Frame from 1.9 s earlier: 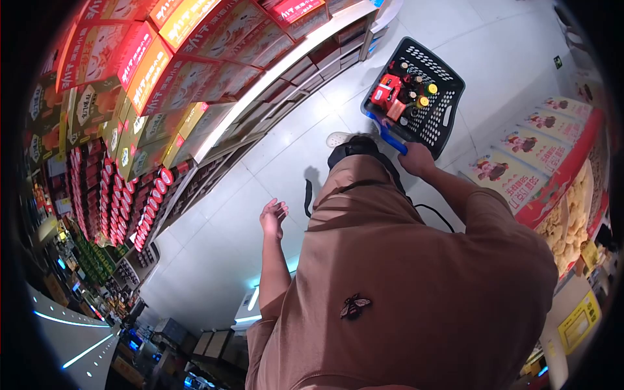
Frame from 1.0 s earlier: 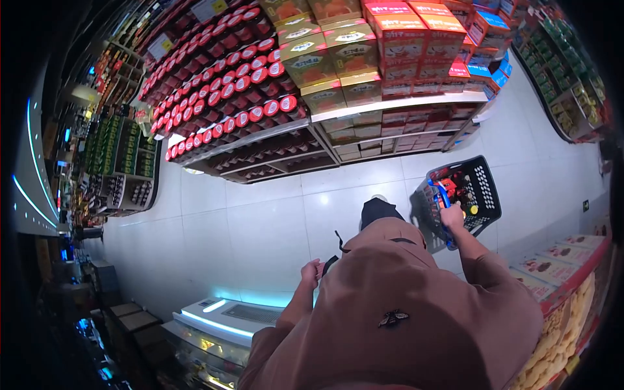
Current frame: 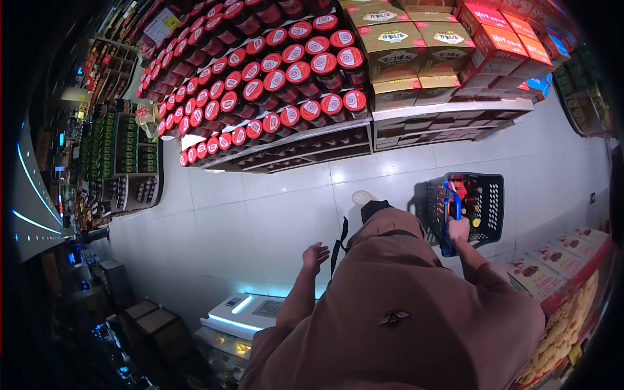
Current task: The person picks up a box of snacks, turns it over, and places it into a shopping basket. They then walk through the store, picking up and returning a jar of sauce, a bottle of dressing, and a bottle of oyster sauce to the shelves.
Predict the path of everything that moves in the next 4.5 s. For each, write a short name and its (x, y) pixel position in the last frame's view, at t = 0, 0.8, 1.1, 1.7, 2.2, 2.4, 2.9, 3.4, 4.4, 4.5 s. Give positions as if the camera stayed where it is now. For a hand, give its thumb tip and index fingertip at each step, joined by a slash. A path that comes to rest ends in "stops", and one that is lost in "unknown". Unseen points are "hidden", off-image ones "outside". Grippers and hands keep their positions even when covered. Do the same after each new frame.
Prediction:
black shopping basket with blue handle: (468, 208) (413, 206) (375, 217) (335, 223) (287, 214) (277, 213) (237, 221) (204, 239) (173, 222) (171, 220)
left hand: (319, 246)/(321, 243) (274, 240)/(278, 236) (257, 263)/(261, 258) (236, 280)/(240, 277) (212, 267)/(216, 263) (198, 250)/(203, 246) (173, 225)/(177, 222) (168, 255)/(171, 254) (141, 223)/(145, 223) (139, 218)/(143, 217)
right hand: (451, 218)/(452, 222) (405, 206)/(406, 210) (367, 206)/(373, 212) (322, 214)/(327, 217) (276, 233)/(279, 235) (262, 238)/(267, 239) (223, 238)/(228, 243) (196, 237)/(203, 241) (169, 226)/(171, 229) (168, 225)/(169, 228)

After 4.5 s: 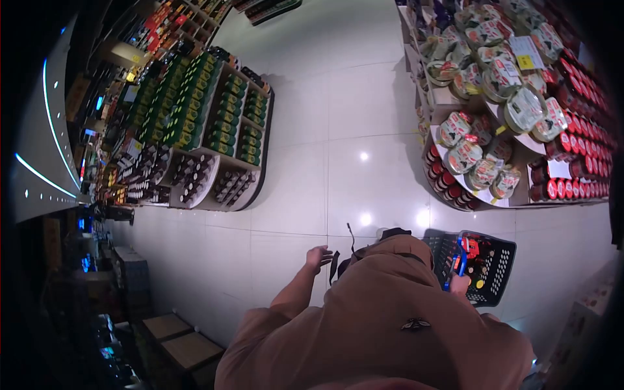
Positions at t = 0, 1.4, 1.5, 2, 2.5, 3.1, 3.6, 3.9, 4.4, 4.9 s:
black shopping basket with blue handle: (473, 265) (393, 230) (389, 223) (374, 181) (349, 143) (326, 103) (328, 77) (335, 66) (336, 51) (332, 37)
left hand: (325, 248)/(328, 247) (267, 187)/(272, 187) (267, 175)/(272, 176) (280, 110)/(285, 113) (285, 83)/(289, 87) (273, 60)/(278, 63) (280, 49)/(283, 52) (291, 34)/(294, 37) outside/(331, 2) (316, 0)/(319, 3)
right hand: (452, 273)/(452, 277) (373, 214)/(374, 219) (371, 209)/(371, 214) (352, 173)/(350, 175) (342, 131)/(339, 134) (330, 97)/(328, 103) (328, 74)/(325, 75) (329, 61)/(326, 63) (330, 37)/(327, 43) (333, 28)/(333, 33)

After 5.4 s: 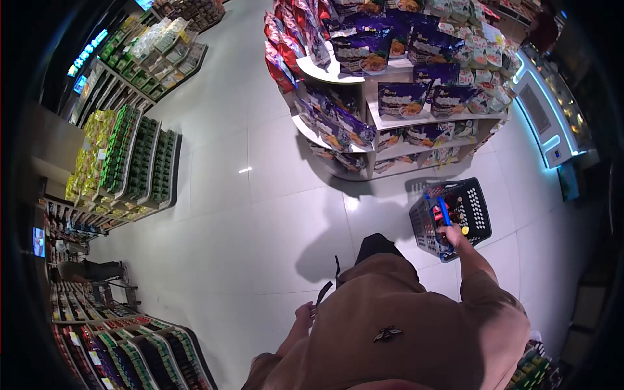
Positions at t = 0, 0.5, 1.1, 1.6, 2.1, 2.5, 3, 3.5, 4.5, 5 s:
black shopping basket with blue handle: (452, 217) (439, 221) (420, 211) (415, 208) (415, 226) (411, 234) (420, 242) (433, 244) (447, 230) (471, 254)
glass jar of red sauce with white lid: hidden hidden (408, 222) (393, 214) (396, 231) (397, 245) (399, 261) (421, 263) (438, 245) (471, 278)
left hand: (311, 303)/(313, 300) (291, 291)/(292, 287) (269, 244)/(270, 244) (265, 213)/(267, 214) (268, 216)/(271, 215) (260, 255)/(263, 253) (274, 268)/(276, 266) (366, 232)/(371, 226) (408, 256)/(407, 250) (446, 282)/(442, 275)
right hand: (439, 229)/(441, 228) (417, 235)/(421, 237) (388, 227)/(392, 233) (378, 221)/(380, 225) (378, 224)/(381, 229) (377, 228)/(379, 230) (380, 234)/(382, 232) (383, 242)/(387, 234) (397, 306)/(396, 306) (386, 337)/(383, 335)

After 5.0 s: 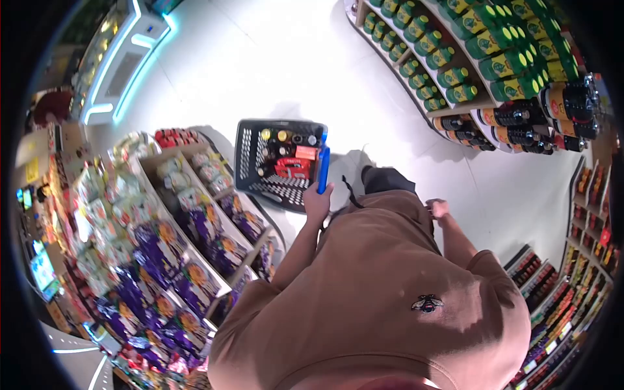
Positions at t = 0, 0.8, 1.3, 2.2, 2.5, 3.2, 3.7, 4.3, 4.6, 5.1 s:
black shopping basket with blue handle: (281, 163) (245, 87) (223, 36) (238, 26) (233, 28) outside outside outside outside outside
left hand: (331, 184)/(325, 193) (274, 79)/(274, 84) (244, 0)/(246, 3) (236, 20)/(241, 20) (221, 19)/(226, 19) outside outside outside outside outside
right hand: (428, 201)/(426, 201) (408, 69)/(408, 73) outside outside outside outside/(208, 4) outside outside outside outside

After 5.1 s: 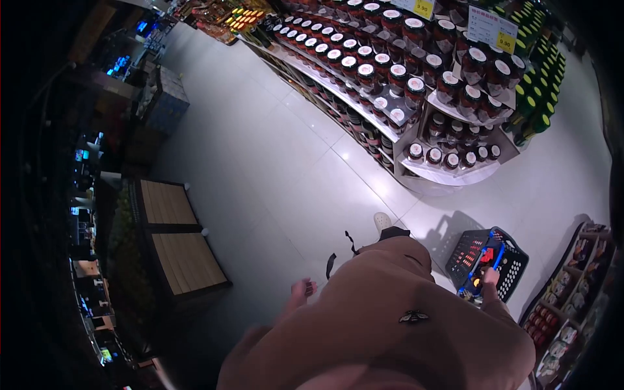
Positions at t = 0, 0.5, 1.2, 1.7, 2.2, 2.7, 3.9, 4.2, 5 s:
black shopping basket with blue handle: (487, 263) (470, 259) (440, 253) (423, 251) (409, 251) (410, 254) (436, 257) stops
glass jar of red sauce with white lid: hidden hidden (415, 257) (413, 257) (413, 257) (413, 257) (461, 230) (406, 197) (327, 160)
left hand: (308, 278)/(312, 280) (299, 197)/(302, 196) (350, 191)/(354, 192) (422, 246)/(426, 250) (419, 243)/(423, 248) (420, 242)/(422, 244) (416, 236)/(430, 228) (370, 206)/(384, 169) (289, 164)/(307, 151)
right hand: (484, 269)/(483, 270) (450, 268)/(450, 273) (403, 256)/(404, 260) (419, 253)/(415, 258) (412, 257)/(408, 257) (418, 253)/(412, 255) (462, 238)/(458, 250) (406, 205)/(407, 217) (311, 134)/(318, 147)

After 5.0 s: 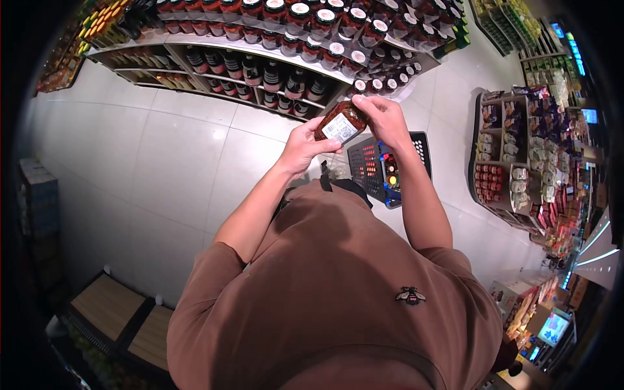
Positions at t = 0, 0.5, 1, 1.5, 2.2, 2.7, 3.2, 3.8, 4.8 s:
glass jar of red sauce with white lid: (342, 124) (335, 125) (327, 115) (341, 73) (349, 37) (341, 38) (352, 62) stops
left hand: (339, 143)/(339, 121) (303, 121)/(335, 137) (299, 102)/(332, 127) (315, 79)/(329, 86) (245, 209)/(249, 210) (247, 167)/(249, 167) (244, 203)/(247, 205) (248, 192)/(249, 193) (257, 275)/(262, 277)
right hand: (356, 100)/(356, 112) (346, 107)/(345, 106) (333, 77)/(342, 94) (347, 56)/(354, 48) (351, 30)/(356, 15) (341, 31)/(350, 20) (361, 37)/(375, 31) (398, 185)/(401, 187) (393, 182)/(394, 187)

